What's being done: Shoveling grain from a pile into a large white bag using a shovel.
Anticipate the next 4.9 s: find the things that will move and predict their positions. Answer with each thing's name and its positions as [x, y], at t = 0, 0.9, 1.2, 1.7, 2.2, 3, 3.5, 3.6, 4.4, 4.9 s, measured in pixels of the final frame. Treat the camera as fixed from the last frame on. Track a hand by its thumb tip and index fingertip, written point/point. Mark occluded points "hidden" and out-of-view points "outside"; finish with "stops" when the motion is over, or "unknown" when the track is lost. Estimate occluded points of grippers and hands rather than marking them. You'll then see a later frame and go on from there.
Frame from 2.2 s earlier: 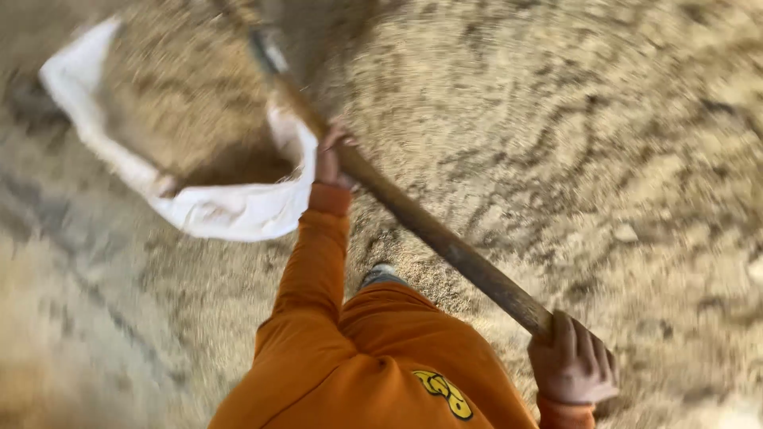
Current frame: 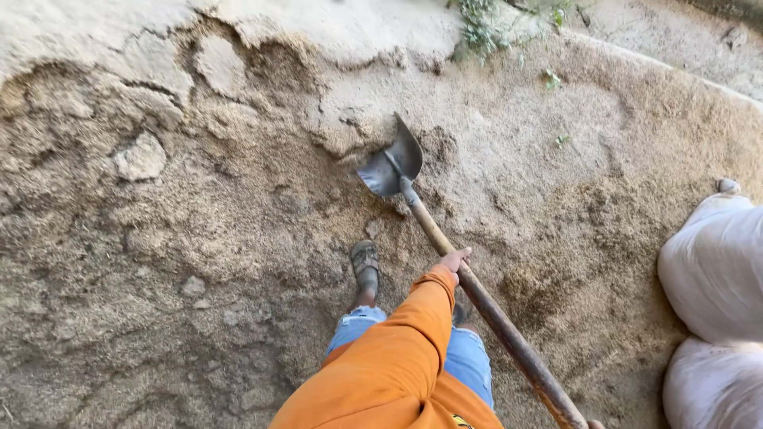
wooden-handled metal shovel: [459, 268] [358, 194] [346, 188] [332, 221] [277, 318] outside outside outside outside [355, 294]
left hand: [468, 243]/[466, 251] [375, 183]/[363, 193] [371, 177]/[369, 185] [354, 205]/[351, 216] [295, 292]/[300, 307] outside outside outside [252, 401]/[264, 396] [385, 281]/[383, 288]

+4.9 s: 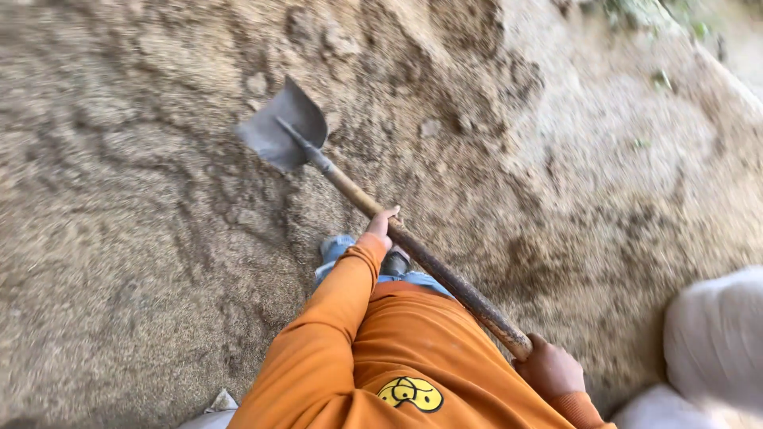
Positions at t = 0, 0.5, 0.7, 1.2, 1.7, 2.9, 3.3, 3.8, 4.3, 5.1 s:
wooden-handled metal shovel: [370, 209] [407, 214] [397, 198] [382, 158] [352, 135] [295, 255] [277, 333] outside [227, 418] [388, 194]
left hand: [396, 206]/[392, 212] [427, 209]/[422, 216] [422, 194]/[419, 198] [410, 151]/[406, 159] [377, 125]/[375, 135] [302, 222]/[310, 227] [271, 292]/[279, 289] [238, 428]/[250, 417] [267, 387]/[264, 381] [403, 181]/[401, 187]
right hand: [514, 357]/[527, 338] [489, 372]/[502, 366] [489, 335]/[502, 331] [513, 258]/[520, 251] [497, 225]/[504, 212] [485, 177]/[472, 167] [454, 171]/[451, 171] [425, 246]/[439, 232] [460, 239]/[463, 234] [536, 244]/[540, 238]

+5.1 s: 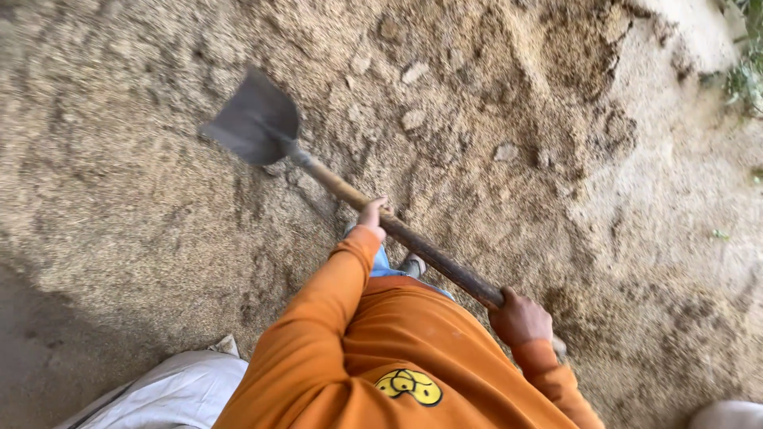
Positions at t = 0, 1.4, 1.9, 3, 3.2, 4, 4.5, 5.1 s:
wooden-handled metal shovel: [364, 205] [436, 179] [413, 182] [283, 213] [245, 236] [179, 338] [227, 321] [217, 352]
left hand: [386, 197]/[383, 203] [452, 170]/[447, 178] [433, 175]/[430, 182] [287, 187]/[300, 184] [244, 205]/[248, 200] [176, 307]/[183, 304] [228, 299]/[235, 300] [213, 324]/[220, 320]
right hand: [493, 305]/[499, 300] [523, 278]/[530, 282] [515, 276]/[521, 278] [444, 177]/[446, 172] [411, 163]/[413, 155] [376, 249]/[373, 229] [431, 190]/[426, 183] [399, 218]/[390, 208]

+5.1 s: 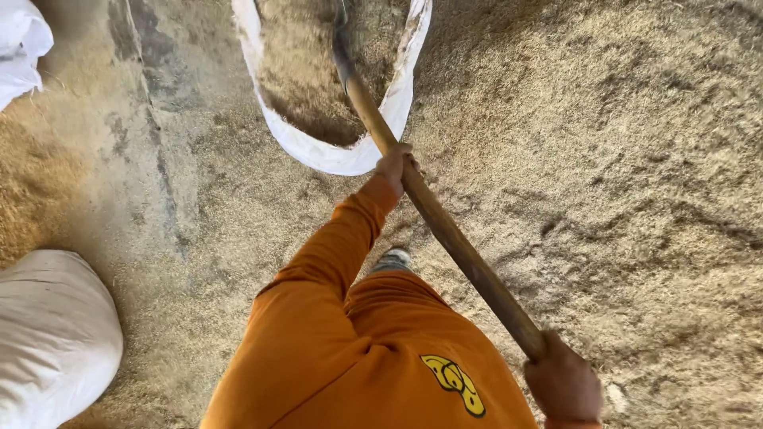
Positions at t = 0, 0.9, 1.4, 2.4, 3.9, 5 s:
wooden-handled metal shovel: [393, 150] [383, 181] [477, 193] [484, 344] [595, 335] [534, 214]
left hand: [413, 145]/[413, 150] [409, 182]/[405, 186] [503, 230]/[496, 232] [476, 357]/[470, 352] [581, 355]/[569, 349] [525, 227]/[524, 229]
right hand: [532, 350]/[536, 339] [564, 386]/[564, 373] outside outside outside [550, 426]/[547, 416]

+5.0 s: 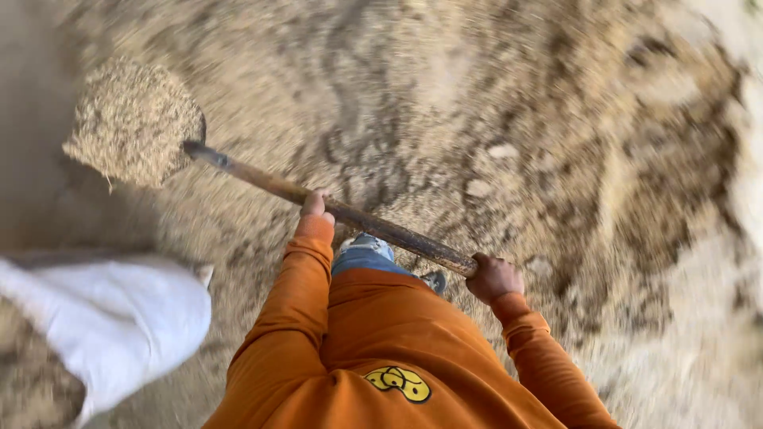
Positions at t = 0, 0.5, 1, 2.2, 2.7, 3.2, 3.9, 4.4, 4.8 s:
wooden-handled metal shovel: [286, 191] [230, 249] [168, 310] [454, 224] [486, 292] [475, 220] [471, 204] [386, 203] [327, 253]
left hand: [323, 187]/[329, 186] [254, 221]/[262, 221] [171, 281]/[182, 286] [477, 230]/[471, 236] [505, 301]/[498, 304] [493, 231]/[485, 236] [493, 214]/[488, 216] [415, 202]/[411, 211] [357, 231]/[366, 240]
right hand: [476, 269]/[473, 264] [456, 231]/[451, 226] [409, 233]/[433, 234] [535, 389]/[546, 383] outside [522, 384]/[529, 378] [521, 353]/[528, 348] [548, 312]/[545, 299] [540, 274]/[533, 267]

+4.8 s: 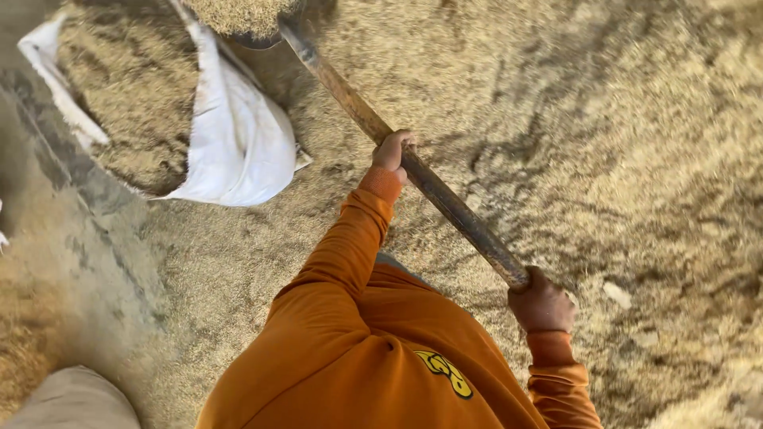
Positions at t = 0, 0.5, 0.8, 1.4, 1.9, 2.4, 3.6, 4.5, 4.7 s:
wooden-handled metal shovel: [370, 123] [279, 104] [286, 109] [489, 238] [502, 324] [484, 318] [503, 199] [364, 174] [322, 163]
left hand: [406, 130]/[407, 141] [294, 95]/[297, 104] [301, 118]/[310, 121] [504, 246]/[496, 251] [517, 336]/[506, 333] [498, 340]/[489, 339] [516, 235]/[509, 237] [399, 166]/[399, 174] [347, 142]/[349, 147]
right hand: [525, 281]/[523, 274] [471, 219]/[484, 233] [492, 257]/[489, 264] [477, 418]/[485, 424] outside outside [518, 383]/[520, 381] [548, 278]/[552, 282] [511, 232]/[518, 245]

